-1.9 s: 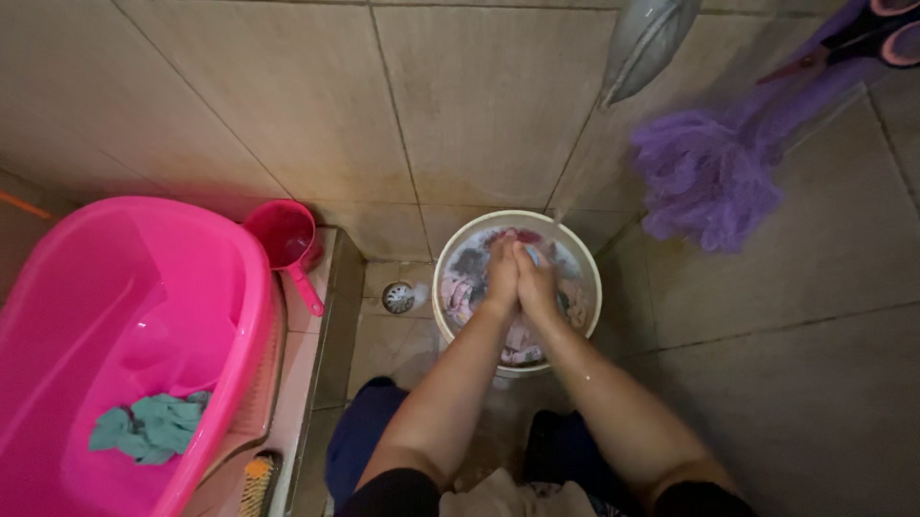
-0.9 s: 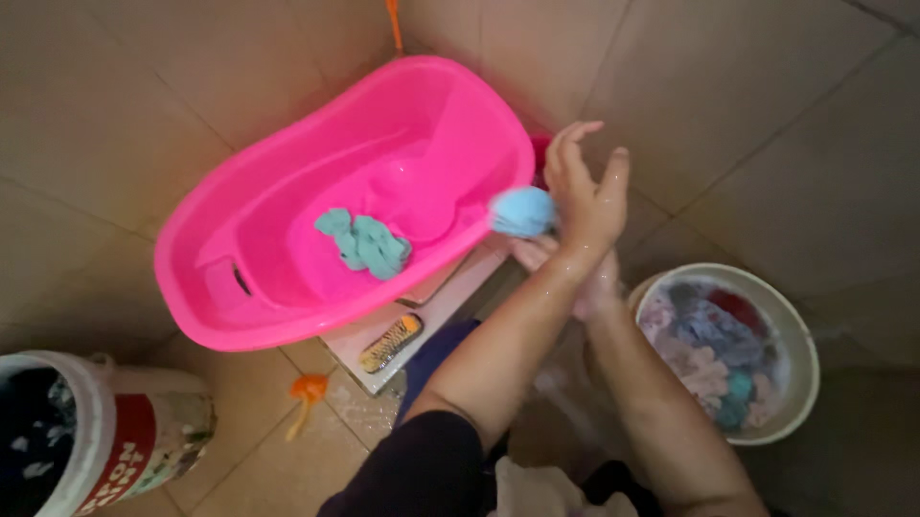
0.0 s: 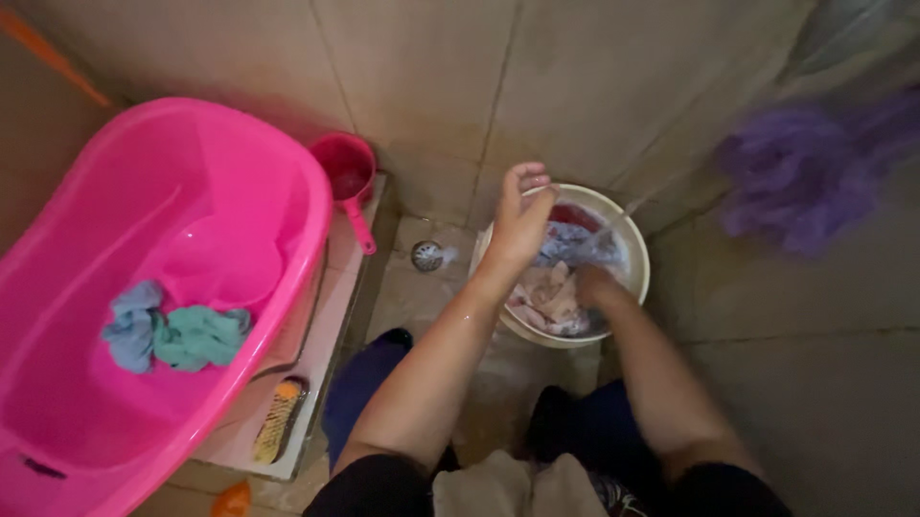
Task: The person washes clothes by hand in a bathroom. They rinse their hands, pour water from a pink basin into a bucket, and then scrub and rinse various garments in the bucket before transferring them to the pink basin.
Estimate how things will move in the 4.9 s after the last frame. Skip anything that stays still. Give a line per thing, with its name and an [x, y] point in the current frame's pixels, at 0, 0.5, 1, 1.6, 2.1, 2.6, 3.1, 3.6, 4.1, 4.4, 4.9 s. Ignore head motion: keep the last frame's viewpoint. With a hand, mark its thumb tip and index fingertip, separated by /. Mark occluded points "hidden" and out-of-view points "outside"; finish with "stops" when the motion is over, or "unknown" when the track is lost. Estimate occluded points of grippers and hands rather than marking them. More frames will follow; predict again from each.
pale blue patterned cloth: [568, 244] [568, 244] [568, 244] [568, 244] [568, 244] [557, 239] [611, 227] [578, 235] [591, 230] [586, 237] [585, 242]
small turquoise cloth: [598, 240] [591, 215] [581, 224] [593, 229] [590, 242] [587, 255] [584, 270] stops
left hand: [550, 184]/[537, 163] [551, 226]/[551, 222] [567, 216]/[572, 213] [595, 213]/[593, 216] [542, 179]/[540, 171] [524, 175]/[526, 167] [563, 215]/[584, 224] [570, 212]/[584, 221] [568, 201]/[578, 208] [568, 211]/[578, 212] [586, 213]/[585, 220]
right hand: [576, 293]/[574, 270] [616, 217]/[615, 206] [593, 219]/[598, 208] [612, 211]/[607, 212] [548, 303]/[553, 287] [556, 257]/[574, 229] [625, 209]/[615, 205] [587, 210]/[590, 217] [605, 210]/[601, 206] [591, 201]/[593, 207] [578, 206]/[566, 207]

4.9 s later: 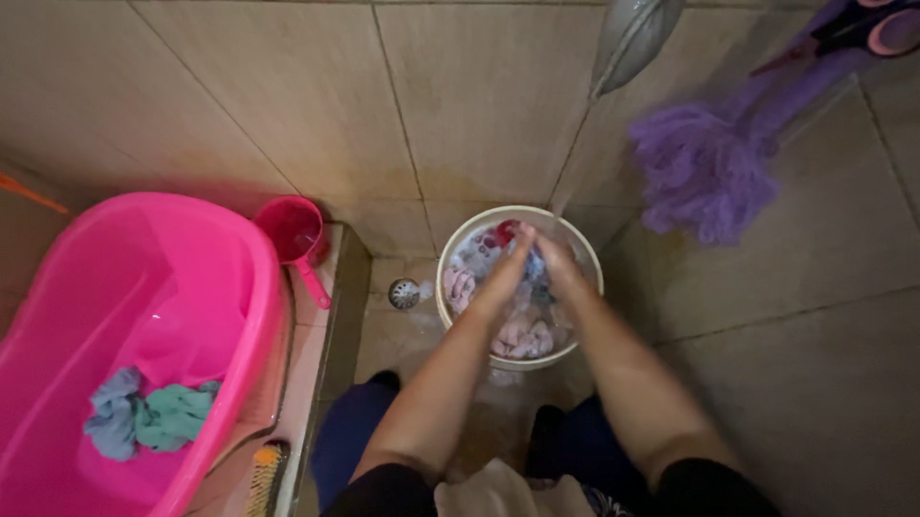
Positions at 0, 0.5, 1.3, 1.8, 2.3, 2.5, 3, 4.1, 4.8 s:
pale blue patterned cloth: [535, 267] [492, 273] [493, 284] [491, 297] [487, 286] [408, 296] [199, 321] [183, 356] [183, 356]
small blue patterned cloth: hidden hidden hidden hidden hidden hidden [498, 257] [498, 257] [518, 252]
left hand: [530, 239]/[536, 243] [519, 300]/[528, 300] [518, 292]/[505, 264] [528, 305]/[531, 307] [521, 286]/[519, 271] [510, 285]/[506, 268] [224, 292]/[228, 282] [451, 263]/[462, 255] [486, 248]/[493, 243]
right hand: [530, 229]/[522, 230] [480, 277]/[480, 267] [481, 242]/[487, 252] [478, 280]/[501, 272] [488, 251]/[498, 264] [486, 249]/[502, 262] [403, 296]/[399, 254] [520, 296]/[520, 270] [536, 253]/[541, 250]

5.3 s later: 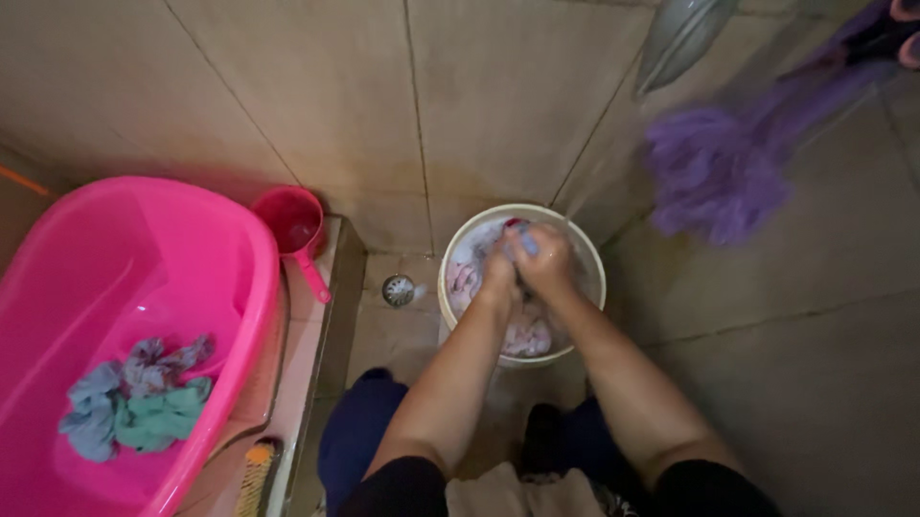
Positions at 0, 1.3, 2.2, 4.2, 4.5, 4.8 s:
small blue patterned cloth: [528, 243] [531, 271] [491, 263] [213, 353] stops
cream plastic bucket: [522, 284] [522, 284] [522, 284] [534, 298] [535, 291] [532, 310]
left hand: [509, 236]/[526, 235] [531, 243]/[542, 244] [523, 284]/[519, 274] [515, 314]/[501, 312] [515, 350]/[485, 333] [509, 350]/[481, 336]
right hand: [516, 231]/[530, 239] [527, 230]/[515, 239] [497, 247]/[484, 247] unknown

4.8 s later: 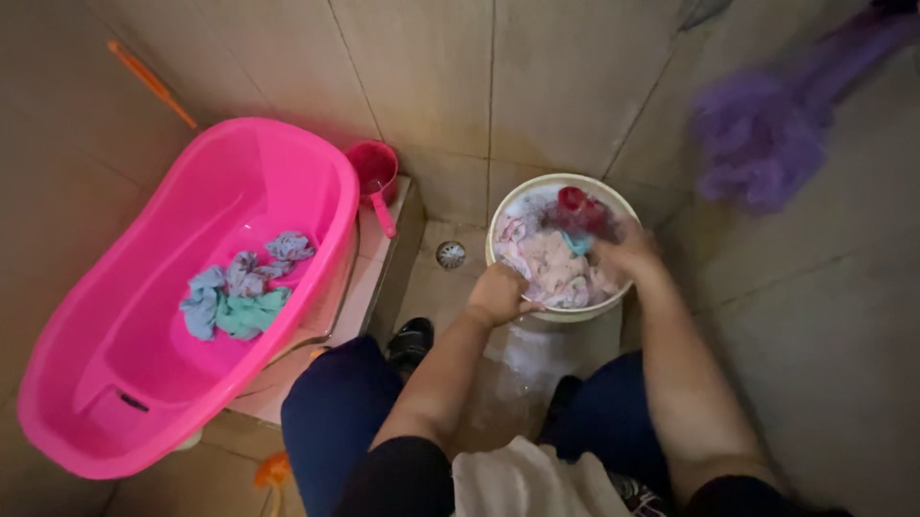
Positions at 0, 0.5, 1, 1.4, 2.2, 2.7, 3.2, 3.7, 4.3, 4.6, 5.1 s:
cream plastic bucket: [563, 246] [528, 276] [450, 300] [398, 310] stops
red cloth: [579, 207] [579, 207] [579, 207] [476, 251] [456, 262] [452, 308] [467, 297] [432, 307] [363, 325] stops
pink cloth with white trim: hidden hidden hidden hidden hidden hidden hidden [487, 277] [477, 267] [472, 262] [489, 248]
pale pink clothes: [552, 267] [552, 267] [552, 267] [552, 267] [440, 322] [458, 327] hidden hidden hidden hidden hidden
left hand: [542, 313]/[517, 298] [502, 318]/[477, 313] [441, 337]/[431, 336] [409, 292]/[406, 288] [430, 276]/[424, 264] [467, 320]/[467, 284] [499, 356]/[489, 355] [504, 355]/[493, 346] [448, 280]/[448, 283] [446, 264]/[438, 248] [457, 259]/[469, 258]
right hand: [593, 238]/[617, 215] [576, 281]/[579, 281] [541, 304]/[547, 305] [481, 284]/[489, 250] [492, 245]/[498, 253] [495, 354]/[492, 314] [494, 341]/[491, 307] [471, 315]/[470, 285] [477, 278]/[487, 265] [482, 264]/[482, 263] [503, 228]/[488, 226]

